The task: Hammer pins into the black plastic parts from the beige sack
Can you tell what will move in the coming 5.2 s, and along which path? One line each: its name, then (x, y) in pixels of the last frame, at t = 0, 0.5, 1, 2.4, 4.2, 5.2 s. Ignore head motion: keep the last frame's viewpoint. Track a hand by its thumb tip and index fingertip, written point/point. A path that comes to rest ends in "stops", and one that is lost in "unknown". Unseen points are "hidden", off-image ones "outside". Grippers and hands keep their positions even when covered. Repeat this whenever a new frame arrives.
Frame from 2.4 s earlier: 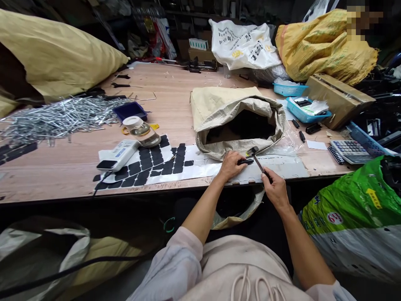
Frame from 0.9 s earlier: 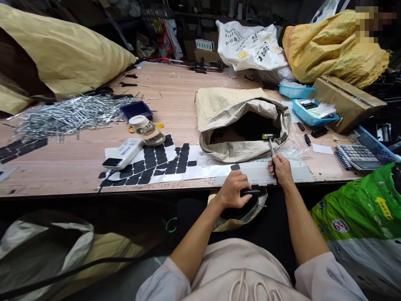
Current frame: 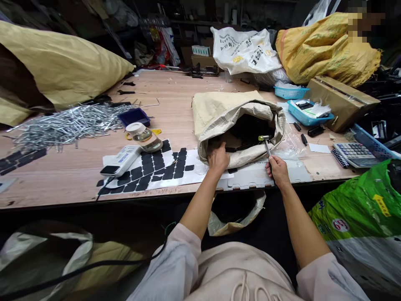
small hammer with black grip: (268, 153) (268, 152) (268, 168) (270, 152) hidden (265, 160)
black plastic part: hidden (241, 152) (247, 167) stops
left hand: (227, 153)/(226, 144) (242, 158)/(241, 154) (249, 171)/(246, 167) (249, 172)/(244, 172) (246, 171)/(244, 167) (246, 171)/(244, 168)
right hand: (267, 156)/(266, 157) (268, 155)/(266, 157) (269, 175)/(267, 169) (268, 153)/(267, 150) unknown

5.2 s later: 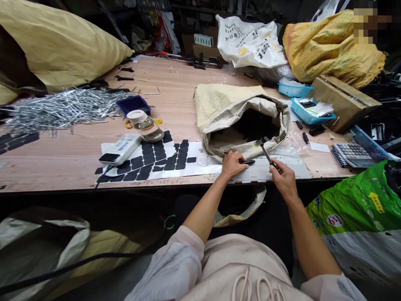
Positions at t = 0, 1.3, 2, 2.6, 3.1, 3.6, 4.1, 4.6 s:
small hammer with black grip: (268, 156) (270, 146) stops
small metal pin: hidden hidden hidden (232, 147) (249, 157) (248, 152) (247, 147) (245, 143)
left hand: (247, 166)/(246, 164) (232, 135)/(228, 127) (232, 139)/(228, 132) (231, 141)/(229, 136) (250, 156)/(250, 151) (234, 165)/(243, 162) (242, 144)/(245, 142) (244, 145)/(246, 143)
right hand: (270, 166)/(268, 159) (270, 150)/(267, 148) (270, 150)/(267, 148) (270, 150)/(267, 149) (270, 151)/(267, 149) stops

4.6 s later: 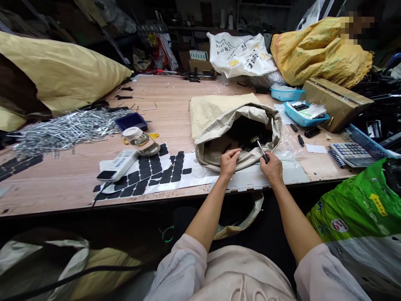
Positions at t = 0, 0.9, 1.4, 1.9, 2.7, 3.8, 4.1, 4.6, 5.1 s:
small hammer with black grip: (262, 150) (258, 163) stops
black plastic part: (294, 128) (294, 128) (294, 128) (294, 128) (294, 128) (297, 123) (272, 146) (257, 153) (255, 158)
small metal pin: (240, 150) (242, 163) (244, 161) (244, 162) (244, 161) (242, 157) (244, 157) (248, 157) (248, 158)
left hand: (239, 152)/(241, 150) (245, 159)/(242, 159) (244, 158)/(243, 158) (243, 158)/(241, 160) (245, 159)/(245, 158) (242, 157)/(243, 155) (246, 161)/(246, 156) (249, 165)/(250, 155) (250, 166)/(251, 155)
right hand: (263, 158)/(262, 154) (238, 166)/(240, 164) (245, 163)/(245, 160) (244, 164)/(244, 161) (241, 165)/(244, 162) (298, 122)/(298, 122) (272, 146)/(275, 139) (258, 153)/(263, 147) (255, 158)/(259, 151)

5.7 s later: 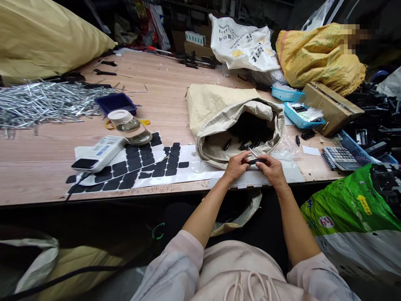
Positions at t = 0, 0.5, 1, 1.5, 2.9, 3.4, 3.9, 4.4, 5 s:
black plastic part: (255, 161) (254, 162) (254, 163) (252, 161) (245, 165) (254, 167) (253, 164) (252, 164) (250, 166)
left hand: (248, 166)/(252, 152) (246, 165)/(254, 153) (246, 166)/(256, 157) (247, 166)/(255, 155) (248, 171)/(252, 149) (243, 164)/(250, 156) (249, 164)/(250, 160) (248, 164)/(248, 157) (247, 162)/(246, 154)
right hand: (256, 162)/(256, 159) (256, 164)/(258, 160) (256, 165)/(255, 163) (256, 164)/(256, 161) (250, 167)/(247, 166) (256, 163)/(260, 163) (257, 166)/(259, 161) (255, 169)/(256, 164) (251, 169)/(250, 164)

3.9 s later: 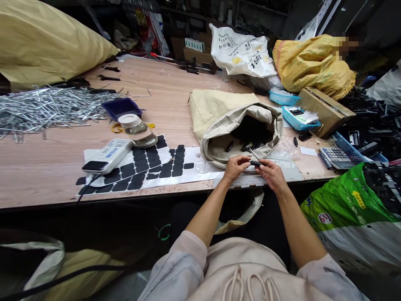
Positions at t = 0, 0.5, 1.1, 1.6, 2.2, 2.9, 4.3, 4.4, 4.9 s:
black plastic part: (256, 163) (254, 163) (252, 165) (248, 162) (248, 162) (250, 162) (251, 161) (254, 164) (249, 166)
left hand: (251, 164)/(252, 160) (250, 164)/(250, 157) (249, 162)/(248, 155) (250, 164)/(250, 158) (250, 163)/(248, 148) (254, 165)/(251, 167) (254, 167)/(255, 151) (255, 170)/(256, 153) (253, 170)/(257, 159)
right hand: (259, 166)/(260, 161) (257, 168)/(257, 164) (252, 169)/(251, 164) (249, 168)/(248, 164) (252, 163)/(251, 158) (247, 162)/(249, 160) (252, 160)/(253, 164) (252, 163)/(256, 168) (252, 168)/(255, 176)

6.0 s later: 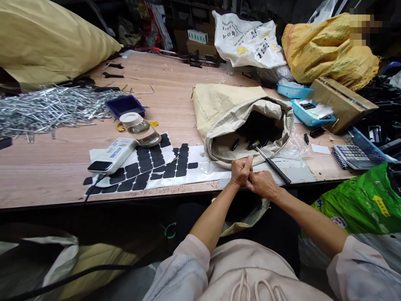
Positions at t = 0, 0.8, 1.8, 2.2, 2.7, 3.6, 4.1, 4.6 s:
small hammer with black grip: (272, 165) (272, 165) (272, 165) (272, 165) (272, 165) (274, 164) (300, 170) (276, 186)
black plastic part: (248, 177) (259, 165) (260, 164) (261, 167) (264, 170) (256, 156) (253, 165) (252, 166)
left hand: (252, 155)/(252, 173) (253, 161)/(257, 159) (260, 167)/(261, 163) (260, 169)/(263, 166) (259, 169)/(264, 168) (257, 157)/(258, 155) (252, 168)/(253, 164) (254, 170)/(254, 166)
right hand: (243, 180)/(250, 178) (255, 168)/(256, 168) (262, 167)/(262, 161) (262, 171)/(260, 167) (262, 173)/(266, 174) (269, 164)/(270, 159) (280, 174)/(279, 165) (270, 185)/(266, 173)

